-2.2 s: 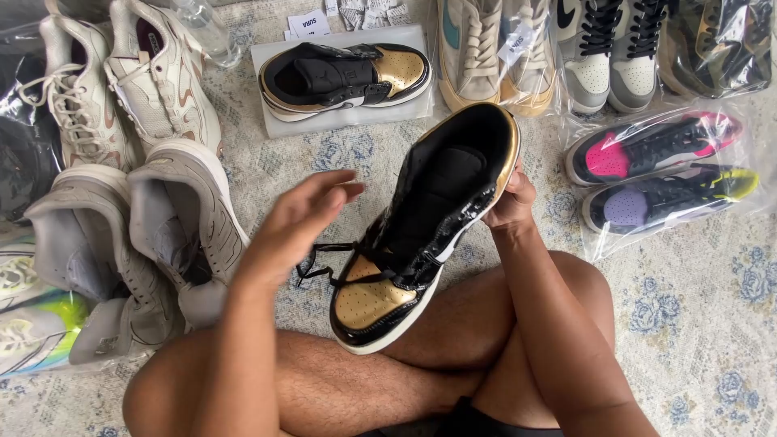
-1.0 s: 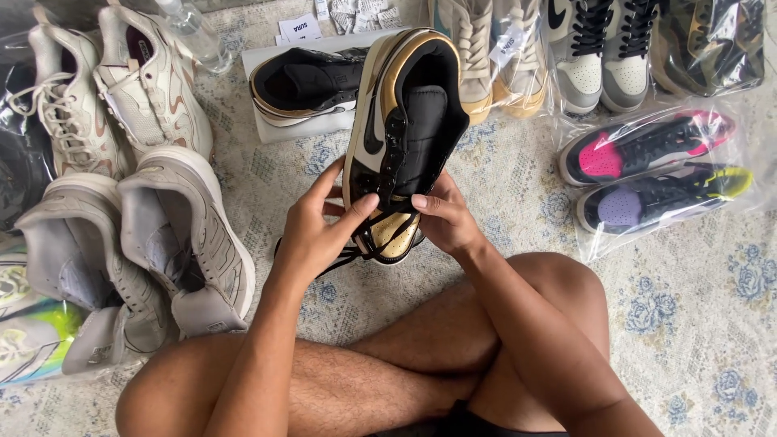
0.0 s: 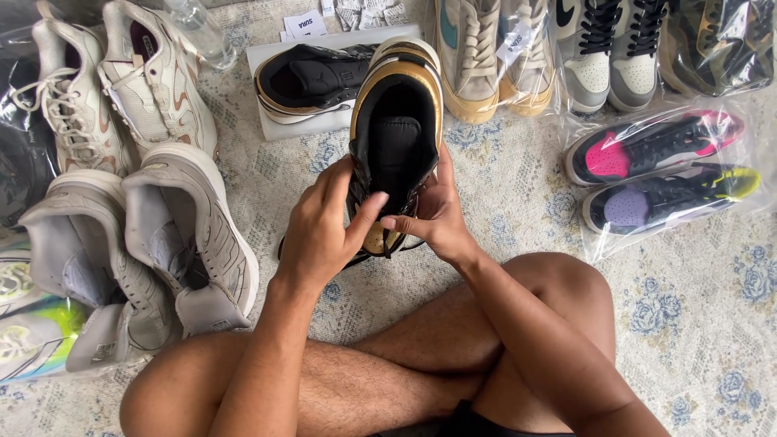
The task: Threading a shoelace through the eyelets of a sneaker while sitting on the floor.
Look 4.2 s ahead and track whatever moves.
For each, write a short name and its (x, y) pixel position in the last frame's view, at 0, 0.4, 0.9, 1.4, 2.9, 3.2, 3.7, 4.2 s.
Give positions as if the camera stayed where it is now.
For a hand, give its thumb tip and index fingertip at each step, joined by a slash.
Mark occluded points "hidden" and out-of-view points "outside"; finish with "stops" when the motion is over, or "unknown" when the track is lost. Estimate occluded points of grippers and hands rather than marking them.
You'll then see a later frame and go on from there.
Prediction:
black and gold sneaker: (396, 148) (386, 142) (391, 138) (396, 144) (385, 156) (384, 165) (390, 191) (401, 221)
left hand: (383, 194)/(360, 158) (363, 187)/(351, 162) (375, 186)/(362, 175) (364, 185)/(357, 177) (355, 180)/(350, 167) (359, 185)/(356, 178) (368, 194)/(364, 187) (382, 212)/(382, 207)
right hand: (377, 225)/(430, 129) (378, 215)/(433, 123) (389, 180)/(402, 145) (410, 170)/(409, 167) (394, 256)/(389, 257) (402, 229)/(398, 227) (416, 185)/(416, 182) (411, 188)/(408, 182)

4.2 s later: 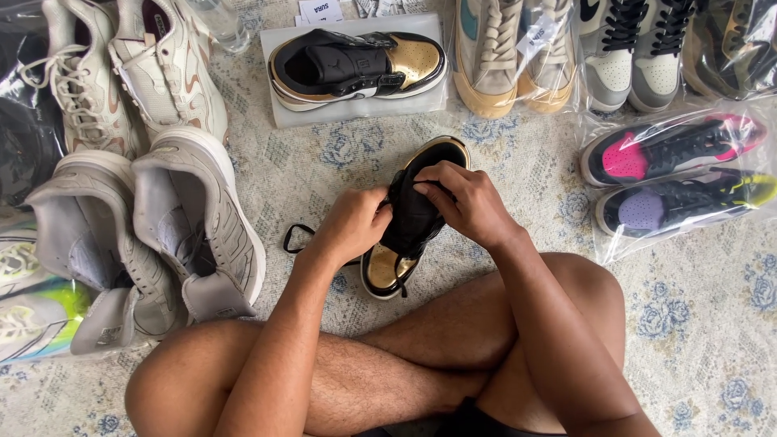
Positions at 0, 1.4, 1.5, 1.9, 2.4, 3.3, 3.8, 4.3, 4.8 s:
left hand: (392, 207)/(391, 203) (424, 198)/(406, 187) (423, 194)/(406, 185) (427, 222)/(416, 167) (418, 213)/(409, 141) (407, 227)/(400, 153) (404, 237)/(400, 151) (405, 237)/(400, 152) (407, 237)/(405, 148)
right hand: (423, 186)/(421, 179) (441, 203)/(429, 188) (443, 206)/(428, 183) (443, 193)/(433, 162) (434, 192)/(425, 171) (417, 185)/(418, 188) (421, 177)/(425, 187) (428, 209)/(426, 195) (427, 201)/(424, 190)

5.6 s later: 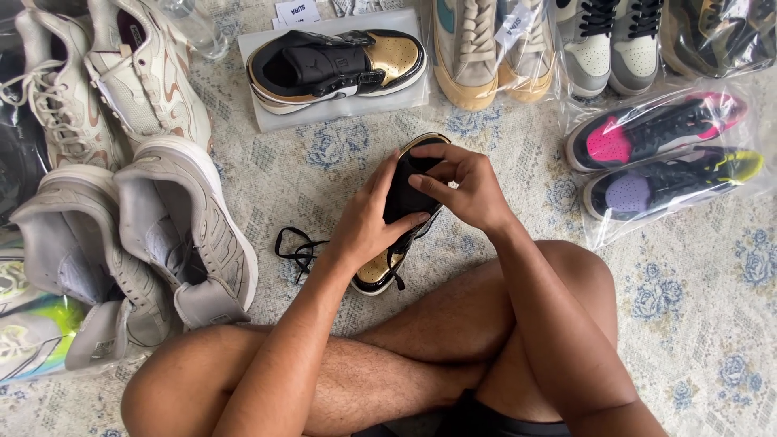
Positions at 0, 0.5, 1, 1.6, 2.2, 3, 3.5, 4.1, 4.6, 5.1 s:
left hand: (426, 215)/(397, 150) (413, 207)/(400, 156) (412, 209)/(396, 156) (396, 226)/(391, 156) (397, 231)/(391, 160) (403, 198)/(397, 165) (403, 226)/(392, 167) (411, 231)/(406, 158) (412, 224)/(403, 158) (424, 216)/(412, 172)
right hand: (415, 185)/(414, 152) (418, 186)/(410, 163) (414, 188)/(407, 161) (418, 186)/(412, 168) (412, 196)/(403, 168) (415, 190)/(404, 170) (421, 180)/(404, 166) (417, 199)/(411, 149) (419, 207)/(408, 158) (415, 209)/(407, 167)

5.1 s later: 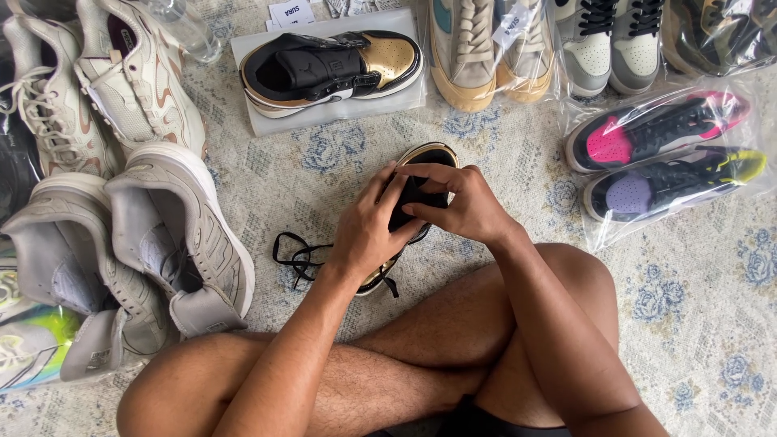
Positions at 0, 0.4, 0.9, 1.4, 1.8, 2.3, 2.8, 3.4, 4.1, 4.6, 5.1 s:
black and gold sneaker: (401, 218) (400, 219) (391, 215) (399, 187) (399, 190) (397, 203) (395, 200) (411, 212) (410, 212) (433, 180) (447, 166)
left hand: (420, 218)/(408, 173) (416, 215)/(404, 190) (388, 189)/(385, 179) (400, 197)/(400, 182) (400, 197)/(402, 186) (352, 176)/(351, 170) (349, 167)/(350, 155) (359, 164)/(351, 176) (362, 158)/(345, 143) (449, 247)/(390, 183) (420, 229)/(403, 203)
right hand: (410, 211)/(402, 169) (419, 216)/(407, 172) (414, 179)/(447, 120) (448, 193)/(445, 107) (451, 196)/(448, 101) (421, 168)/(443, 113) (427, 158)/(443, 118) (432, 156)/(417, 143) (424, 158)/(397, 145) (484, 151)/(443, 132) (498, 144)/(464, 126)

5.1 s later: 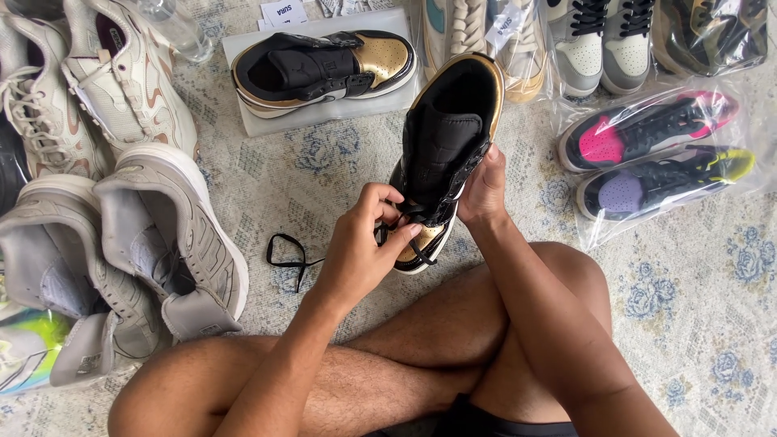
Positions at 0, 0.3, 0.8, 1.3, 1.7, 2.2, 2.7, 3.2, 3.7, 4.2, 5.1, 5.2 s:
black and gold sneaker: (443, 164) (451, 157) (454, 159) (435, 163) (413, 169) (405, 174) (397, 175) (407, 160) (399, 172) (388, 194) (359, 183) (351, 179)
black shoelace: (303, 261) (361, 246) (361, 259) (296, 260) (296, 260) (296, 260) (337, 262) (347, 242) (381, 268) (362, 282) stops
left hand: (417, 228)/(399, 202) (400, 241)/(407, 208) (365, 266)/(350, 250) (433, 238)/(378, 162) (399, 228)/(362, 159) (393, 228)/(360, 163) (369, 223)/(348, 206) (344, 242)/(343, 259) (393, 320)/(368, 298) (387, 204)/(344, 158) (372, 206)/(328, 178) (366, 201)/(319, 178)
right hand: (495, 142)/(460, 123) (509, 136)/(467, 116) (513, 130)/(463, 102) (496, 146)/(448, 112) (453, 131)/(451, 112) (419, 144)/(445, 125) (427, 138)/(445, 140) (470, 112)/(460, 129) (459, 117)/(448, 133) (425, 135)/(423, 144) (398, 242)/(386, 164) (400, 239)/(393, 168)

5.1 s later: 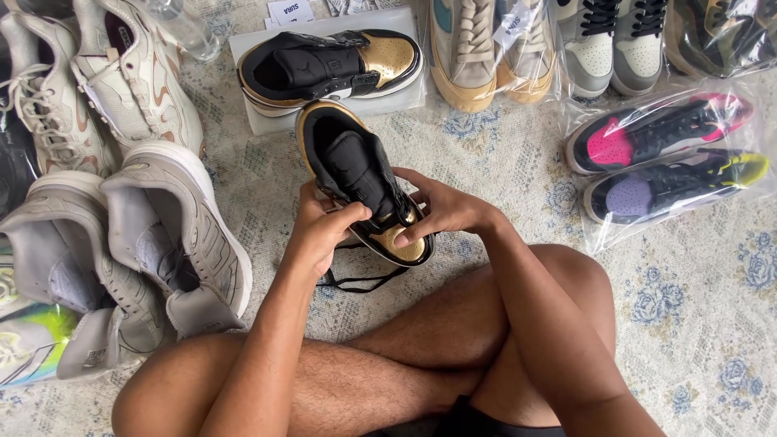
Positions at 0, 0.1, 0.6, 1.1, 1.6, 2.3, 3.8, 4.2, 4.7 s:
black and gold sneaker: (363, 185) (355, 180) (343, 183) (349, 184) (347, 188) (340, 185) stops
black shoelace: (362, 282) (362, 282) (425, 212) (438, 208) (458, 224) (447, 196) (399, 206) (430, 187) (429, 188)
left hand: (375, 207)/(332, 179) (369, 203)/(324, 180) (358, 196)/(316, 185) (359, 190)/(309, 187) (346, 190)/(267, 164) (404, 230)/(408, 224) (371, 189)/(395, 147) (387, 212)/(388, 201) (404, 254)/(396, 251)
right hand: (401, 244)/(390, 166) (403, 241)/(397, 170) (434, 199)/(448, 222) (463, 191)/(481, 227) (547, 184)/(518, 211) (524, 153)/(534, 198) (401, 260)/(401, 270) (488, 155)/(465, 159) (444, 164)/(443, 146)

